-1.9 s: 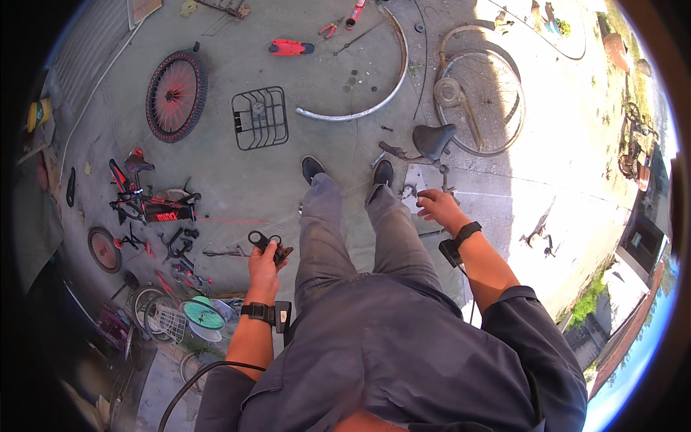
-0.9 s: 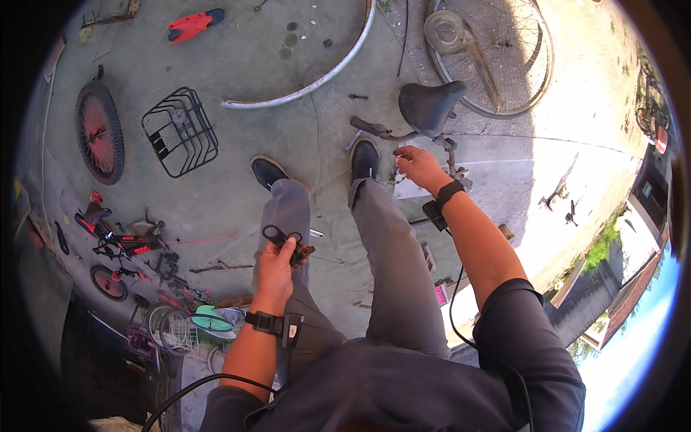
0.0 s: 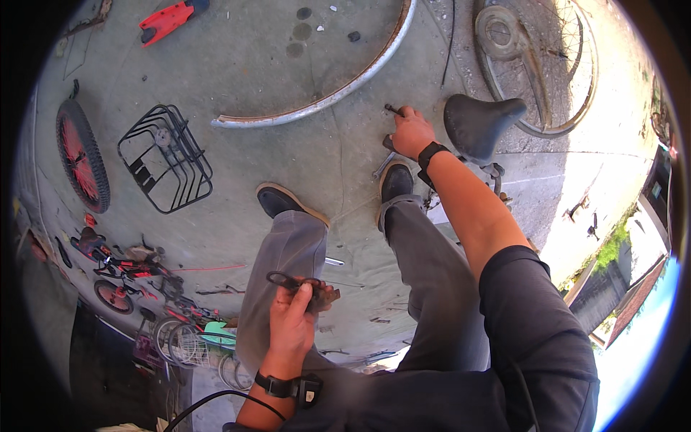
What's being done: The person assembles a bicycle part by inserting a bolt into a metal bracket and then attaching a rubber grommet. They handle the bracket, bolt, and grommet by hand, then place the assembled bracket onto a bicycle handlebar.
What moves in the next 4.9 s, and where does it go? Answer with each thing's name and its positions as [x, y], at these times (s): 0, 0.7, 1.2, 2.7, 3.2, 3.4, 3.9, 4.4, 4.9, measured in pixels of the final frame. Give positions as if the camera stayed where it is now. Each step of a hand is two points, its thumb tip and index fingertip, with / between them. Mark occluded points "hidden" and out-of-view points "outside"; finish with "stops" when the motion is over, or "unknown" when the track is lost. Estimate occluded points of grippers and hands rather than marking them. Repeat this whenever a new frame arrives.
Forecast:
black metal bracket with ring clamps: [302, 289] [322, 371] [317, 411] [491, 382] [486, 382] [481, 384] [471, 390] [467, 395] [465, 395]
rusty bolt: [394, 110] [477, 274] [444, 356] [339, 392] [348, 396] [344, 396] stops
left hand: [306, 285]/[308, 281] [334, 368]/[334, 362] [337, 406]/[330, 395] [490, 383]/[492, 378] [485, 382]/[487, 379] [479, 385]/[480, 382] [468, 391]/[469, 387] [463, 395]/[464, 391] [461, 396]/[462, 392]
right hand: [393, 137]/[397, 122] [471, 274]/[468, 268] [438, 353]/[439, 344] [335, 397]/[333, 390] [344, 399]/[343, 393] [339, 399]/[338, 394] [334, 395]/[333, 390] [334, 397]/[335, 389] [337, 399]/[338, 393]

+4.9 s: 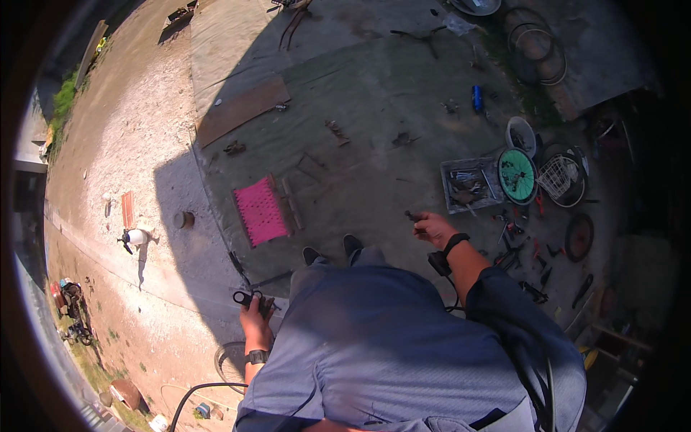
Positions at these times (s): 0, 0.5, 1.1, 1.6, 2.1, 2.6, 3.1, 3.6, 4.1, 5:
black metal bracket with ring clamps: [253, 300] [242, 296] [240, 299] [249, 304] [294, 352] [316, 370] [325, 382] [323, 382] [295, 381] [262, 384]
rusty bolt: [412, 216] [405, 222] [404, 225] [409, 225] [413, 209] [375, 226] [362, 241] [348, 258] [284, 346] [252, 375]
left hand: [255, 296]/[255, 295] [244, 292]/[244, 289] [243, 295]/[244, 292] [250, 299]/[250, 296] [295, 346]/[297, 346] [316, 366]/[319, 365] [325, 377]/[328, 377] [323, 378]/[326, 377] [297, 380]/[298, 376] [261, 380]/[259, 376]
right hand: [415, 225]/[411, 217] [406, 230]/[404, 223] [409, 226]/[407, 221] [413, 224]/[412, 221] [414, 207]/[414, 207] [374, 227]/[375, 223] [361, 243]/[362, 236] [351, 263]/[348, 252] [291, 350]/[278, 342] [257, 376]/[254, 376]

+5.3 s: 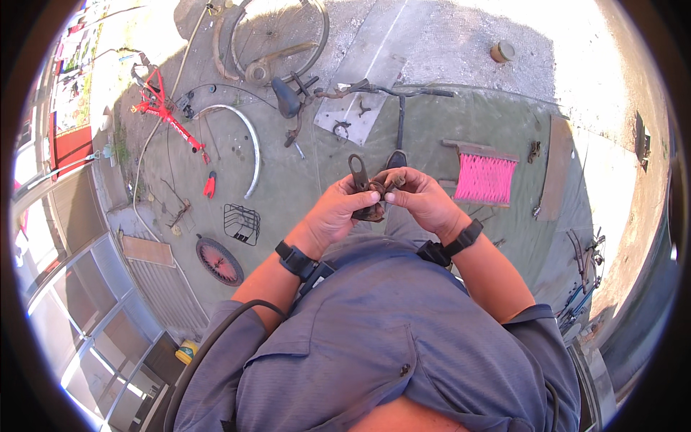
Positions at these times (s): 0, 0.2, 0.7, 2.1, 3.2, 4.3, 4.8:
black metal bracket with ring clamps: [365, 189] [361, 184] [323, 183] [289, 212] [289, 207] [286, 244] [291, 246]
rusty bolt: [393, 186] [390, 177] [349, 177] [303, 207] [305, 203] [298, 241] [301, 243]
left hand: [375, 194]/[374, 184] [372, 192]/[372, 182] [332, 188]/[331, 181] [298, 217]/[297, 213] [300, 212]/[298, 208] [296, 246]/[293, 245] [299, 248]/[296, 247]
right hand: [388, 195]/[388, 186] [387, 191]/[385, 181] [353, 186]/[347, 174] [385, 196]/[386, 193] [383, 194]/[385, 191] [336, 106]/[333, 94] [334, 102]/[337, 99]

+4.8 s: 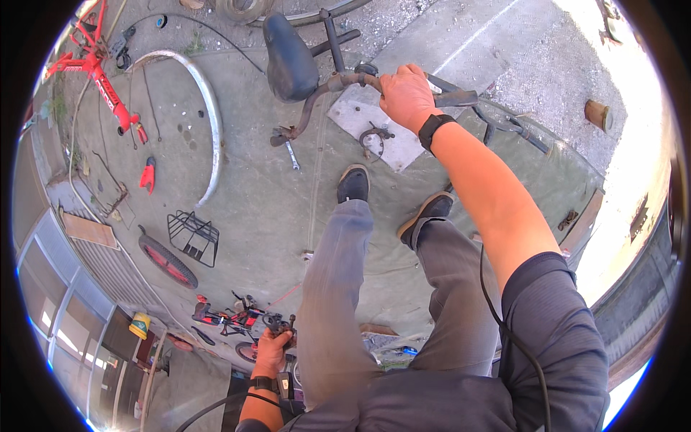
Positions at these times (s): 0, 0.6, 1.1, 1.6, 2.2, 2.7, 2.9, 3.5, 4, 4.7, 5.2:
black metal bracket with ring clamps: [278, 327] [270, 350] [266, 385] [321, 410] [482, 429] [537, 401] [556, 386] [581, 366] [584, 359] [577, 360] [575, 358]
rusty bolt: [292, 323] [286, 343] [291, 373] [366, 387] [495, 406] [528, 389] [541, 381] [567, 366] [570, 360] [563, 363] [559, 361]
rusty bicycle handlebar: [347, 80] [517, 192] hidden hidden outside outside outside outside outside outside outside
left hand: [290, 332]/[285, 328] [284, 354]/[278, 350] [286, 385]/[277, 380] [339, 404]/[337, 397] [475, 423]/[483, 423] [522, 401]/[531, 398] [541, 388]/[549, 384] [568, 370]/[574, 366] [571, 364]/[577, 359] [563, 367]/[569, 362] [561, 364]/[567, 360]
right hand: [386, 96]/[391, 90] [500, 192]/[506, 192] [573, 355]/[568, 338] [565, 425]/[565, 413] outside [500, 431]/[498, 430] outside outside outside outside outside

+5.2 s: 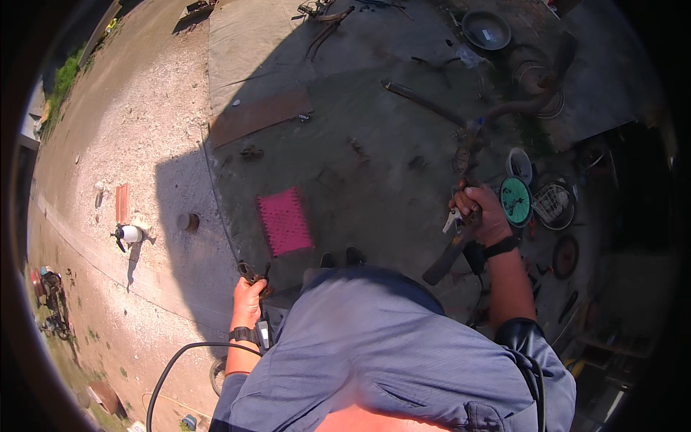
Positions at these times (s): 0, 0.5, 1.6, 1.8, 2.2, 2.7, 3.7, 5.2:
black metal bracket with ring clamps: [252, 276] [254, 283] [260, 308] [256, 321] [258, 322] [254, 316] [288, 152] [344, 32]
rusty bolt: [267, 271] [268, 278] [272, 304] [269, 317] [268, 318] [265, 313] [301, 150] [351, 32]
rusty bicycle handlebar: [473, 127] [437, 170] [318, 172] [312, 172] [299, 173] [295, 173] [455, 46] outside
pink woven folding stool: [285, 221] [285, 221] [285, 221] [285, 221] [282, 221] [277, 216] [421, 83] outside
left hand: [265, 281]/[259, 277] [267, 288]/[262, 284] [271, 311]/[267, 308] [266, 323]/[263, 321] [266, 323]/[263, 322] [263, 318]/[259, 315] [298, 154]/[292, 154] [352, 32]/[348, 33]
right hand: [468, 191]/[462, 190] [458, 221]/[460, 220] [321, 199]/[322, 201] [310, 192]/[311, 194] [300, 190]/[302, 192] [295, 195]/[298, 196] [456, 71]/[454, 72] outside

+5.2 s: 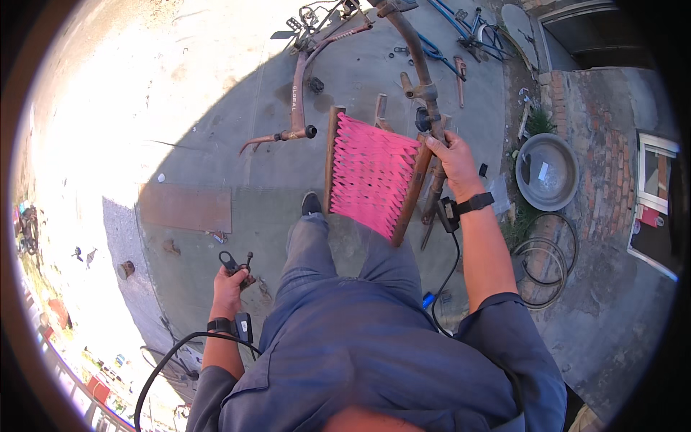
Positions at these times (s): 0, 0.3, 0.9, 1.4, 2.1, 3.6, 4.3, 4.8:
black metal bracket with ring clamps: [234, 267] [264, 270] [324, 261] [302, 294] [370, 275] [343, 214] [336, 157] [332, 157]
rusty bolt: [249, 260] [277, 256] [332, 246] [301, 278] [379, 264] [356, 206] [348, 155] [345, 155]
rusty bicycle handlebar: [428, 93] [412, 51] [377, 88] [345, 163] [340, 231] [390, 82] [391, 81] [387, 94]
pink woven folding stool: [374, 175] [372, 135] [393, 161] [393, 213] [401, 237] [379, 233] stops
left hand: [246, 270]/[242, 266] [278, 268]/[272, 266] [335, 257]/[330, 259] [309, 286]/[304, 288] [378, 272]/[373, 274] [355, 214]/[350, 212] [343, 161]/[340, 158] [340, 160]/[336, 157]
right hand: [429, 138]/[426, 136] [422, 91]/[419, 91] [409, 120]/[404, 115] [387, 179]/[378, 172] [371, 227]/[372, 222] [424, 98]/[417, 96] [408, 95]/[414, 95] [399, 111]/[404, 107]

